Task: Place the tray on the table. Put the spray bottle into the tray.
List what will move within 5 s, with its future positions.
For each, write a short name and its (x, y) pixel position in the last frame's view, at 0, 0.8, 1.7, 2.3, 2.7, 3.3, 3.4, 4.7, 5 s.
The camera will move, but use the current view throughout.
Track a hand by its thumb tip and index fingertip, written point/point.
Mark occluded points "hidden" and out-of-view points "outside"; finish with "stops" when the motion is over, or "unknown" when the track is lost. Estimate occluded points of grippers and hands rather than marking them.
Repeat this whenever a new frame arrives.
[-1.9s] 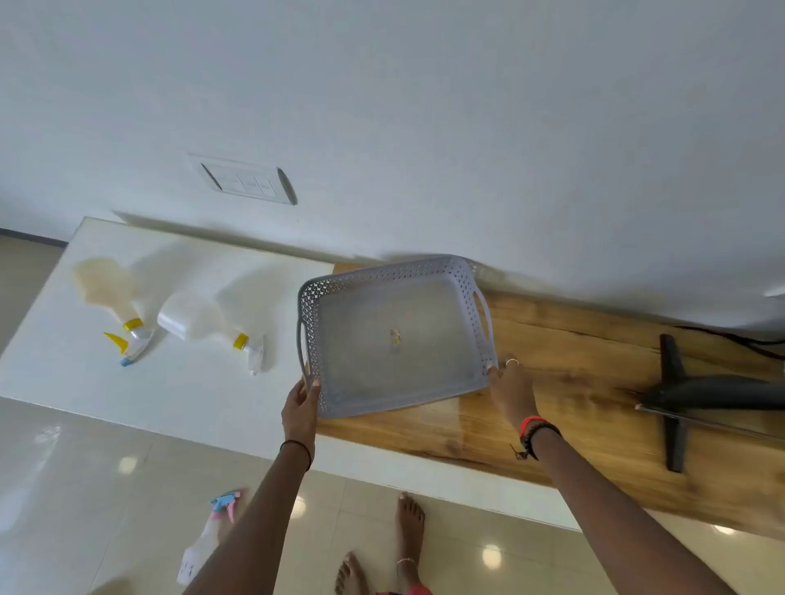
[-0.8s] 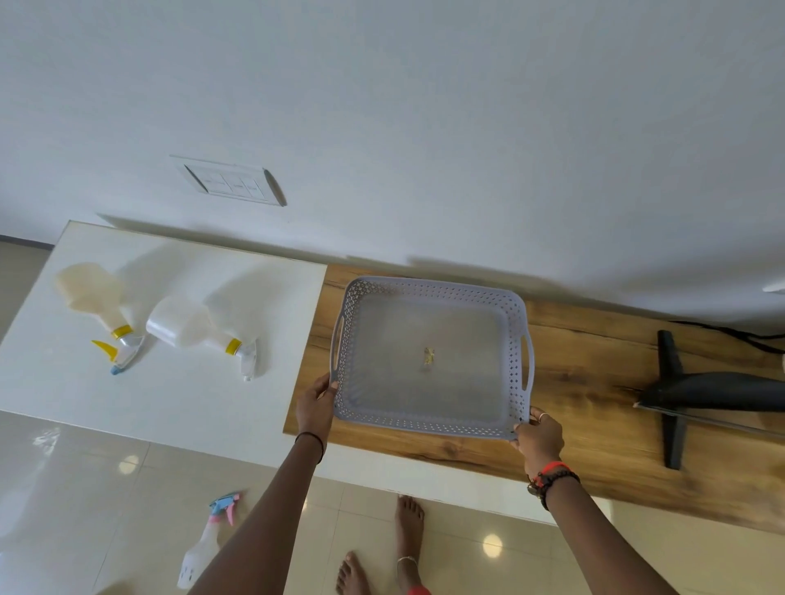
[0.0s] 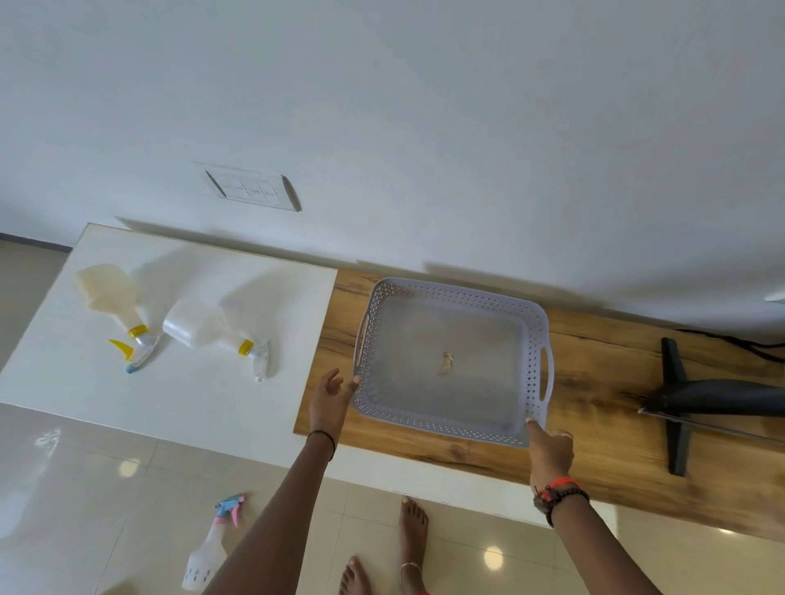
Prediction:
white spray bottle with yellow collar and white trigger: (210, 328) (210, 328) (210, 328) (228, 336) (296, 316) (410, 308) (413, 309) (404, 306) (404, 306)
left hand: (357, 380)/(339, 372) (212, 372)/(206, 363) (172, 338)/(200, 299) (217, 366)/(192, 323) (299, 352)/(269, 302) (410, 343)/(392, 291) (413, 340)/(393, 296) (366, 336)/(367, 313) (317, 355)/(325, 339)
right hand: (525, 422)/(542, 434) (325, 348)/(331, 359) (224, 310)/(223, 313) (234, 298)/(232, 309) (316, 304)/(310, 312) (415, 305)/(410, 304) (420, 304)/(415, 303) (428, 327)/(422, 340) (405, 344)/(392, 357)

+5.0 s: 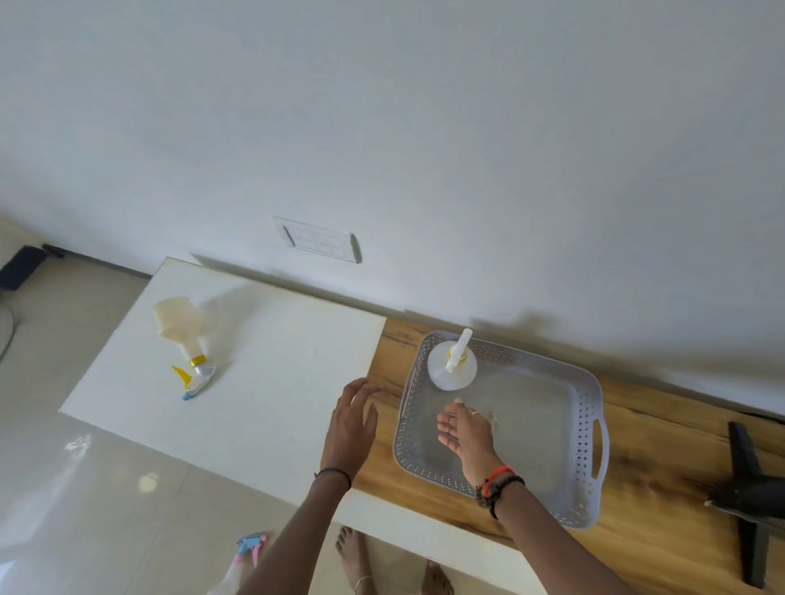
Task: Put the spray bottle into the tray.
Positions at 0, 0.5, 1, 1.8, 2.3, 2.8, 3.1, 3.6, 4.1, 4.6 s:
cream spray bottle with yellow trigger and blue nozzle: (184, 331) (184, 331) (184, 331) (178, 329) (191, 353) (226, 381) (292, 411) (429, 455) (519, 423) (531, 392)
left hand: (368, 406)/(377, 391) (259, 411)/(255, 392) (163, 370)/(159, 358) (173, 343)/(156, 308) (179, 365)/(172, 339) (206, 394)/(221, 380) (274, 424)/(284, 421) (416, 466)/(410, 429) (503, 432)/(502, 413) (522, 402)/(518, 390)
right hand: (454, 403)/(439, 414) (352, 392)/(339, 405) (253, 353)/(246, 354) (202, 324)/(199, 310) (216, 340)/(206, 332) (239, 353)/(237, 351) (294, 386)/(295, 382) (453, 432)/(444, 426) (538, 412)/(533, 417) (549, 382)/(547, 388)

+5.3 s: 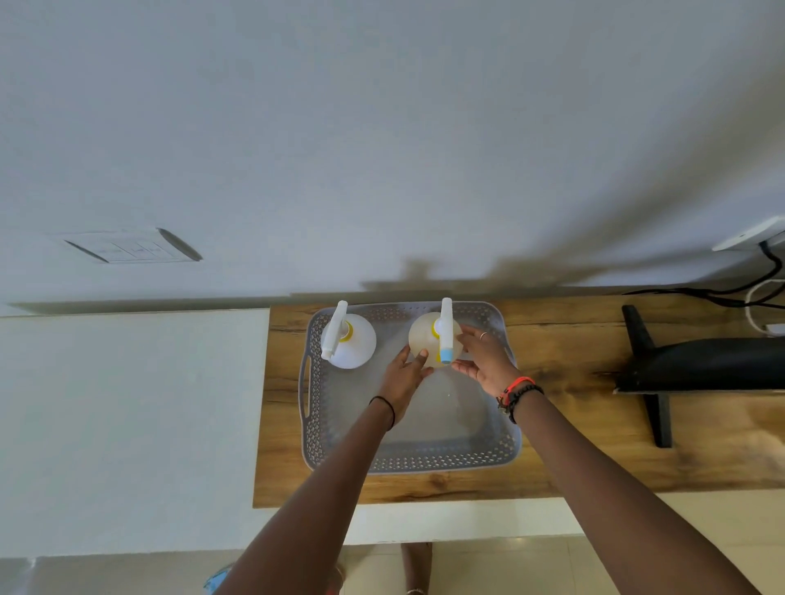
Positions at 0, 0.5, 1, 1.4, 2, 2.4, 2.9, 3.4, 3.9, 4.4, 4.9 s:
white spray bottle with blue and pink head: (217, 581) (217, 581) (217, 581) (217, 581) (217, 581) (217, 581) (217, 581) outside outside outside outside
left hand: (426, 353)/(422, 343) (422, 368)/(409, 350) (408, 403)/(400, 385) (320, 485)/(330, 470) outside outside outside outside outside outside outside
right hand: (456, 337)/(454, 331) (458, 352)/(457, 342) (456, 402)/(452, 390) (394, 469)/(390, 464) outside outside outside outside outside outside outside

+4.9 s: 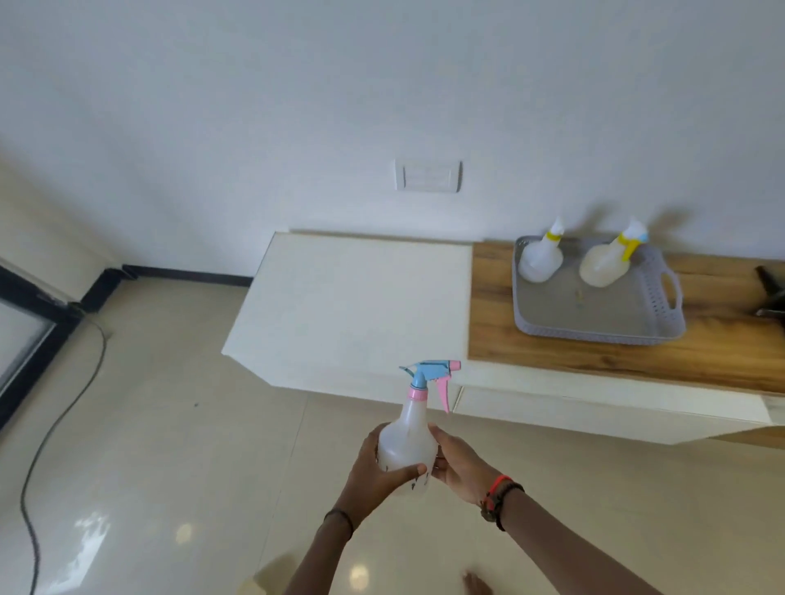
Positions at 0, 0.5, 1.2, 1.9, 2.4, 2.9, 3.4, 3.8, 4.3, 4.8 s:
white spray bottle with blue and pink head: (408, 439) (489, 382) (562, 293) (562, 296) (552, 299) (547, 296) stops
left hand: (428, 469)/(401, 423) (501, 410)/(470, 367) (579, 316)/(546, 283) (576, 314)/(549, 282) (564, 316)/(538, 287) (557, 310)/(531, 283) (552, 310)/(531, 287) (521, 336)/(502, 328) (428, 414)/(422, 414) (305, 530)/(310, 526)
right hand: (431, 424)/(412, 436) (516, 372)/(502, 382) (592, 291)/(582, 292) (587, 292)/(582, 295) (574, 299)/(572, 298) (567, 299)/(565, 297) (582, 315)/(574, 314) (563, 334)/(558, 330) (491, 406)/(487, 402) (383, 509)/(381, 504)

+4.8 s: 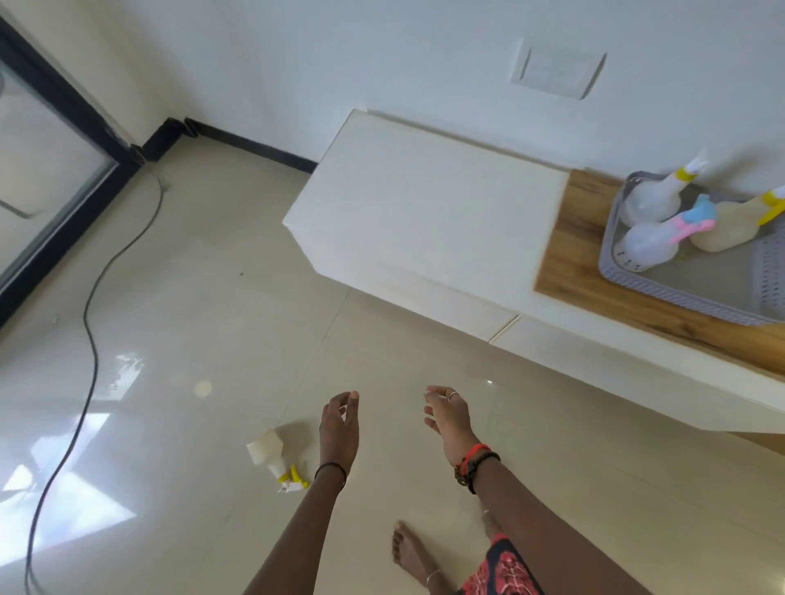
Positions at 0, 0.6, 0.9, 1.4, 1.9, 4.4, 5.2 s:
cream spray bottle with yellow trigger and yellow nozzle: (271, 455) (271, 455) (271, 455) (271, 455) (270, 450) (710, 342) (759, 273)
left hand: (350, 397)/(351, 396) (266, 417)/(278, 425) (233, 426)/(245, 432) (248, 455)/(235, 462) (265, 438)/(260, 444) (733, 312)/(694, 318) (759, 251)/(750, 269)
right hand: (425, 400)/(423, 395) (322, 415)/(319, 410) (290, 419)/(289, 416) (279, 441)/(276, 440) (273, 433)/(273, 432) (761, 341)/(730, 332) outside/(766, 280)

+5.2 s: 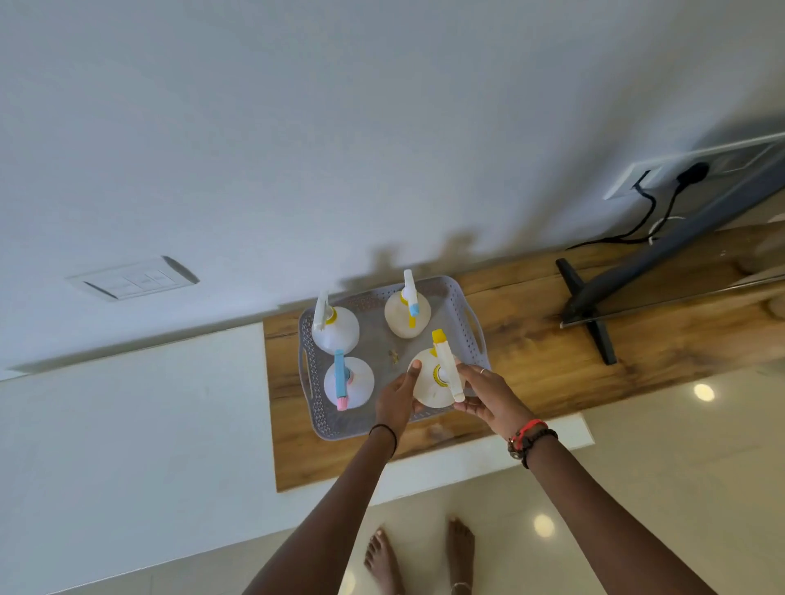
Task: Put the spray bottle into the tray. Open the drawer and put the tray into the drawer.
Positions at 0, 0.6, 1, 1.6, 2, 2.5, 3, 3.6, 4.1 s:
cream spray bottle with yellow trigger and yellow nozzle: (437, 375) (432, 359) stops
white cabinet drawer: (444, 415) (444, 415) (444, 415) (444, 415) (444, 415) (444, 415) (444, 415) (444, 415) (416, 446)
left hand: (419, 364)/(428, 375) (414, 348)/(422, 361) (411, 346)/(420, 360) (406, 367)/(414, 388) (402, 418)/(412, 424) (382, 499)/(387, 496) (376, 544)/(375, 539) (370, 529)/(366, 521) (380, 519)/(375, 513)
right hand: (453, 363)/(450, 368) (443, 344)/(442, 352) (442, 342)/(441, 350) (475, 366)/(471, 367) (503, 401)/(500, 399) (544, 464)/(546, 462) (580, 499)/(576, 499) (587, 475)/(586, 440) (590, 480)/(588, 439)

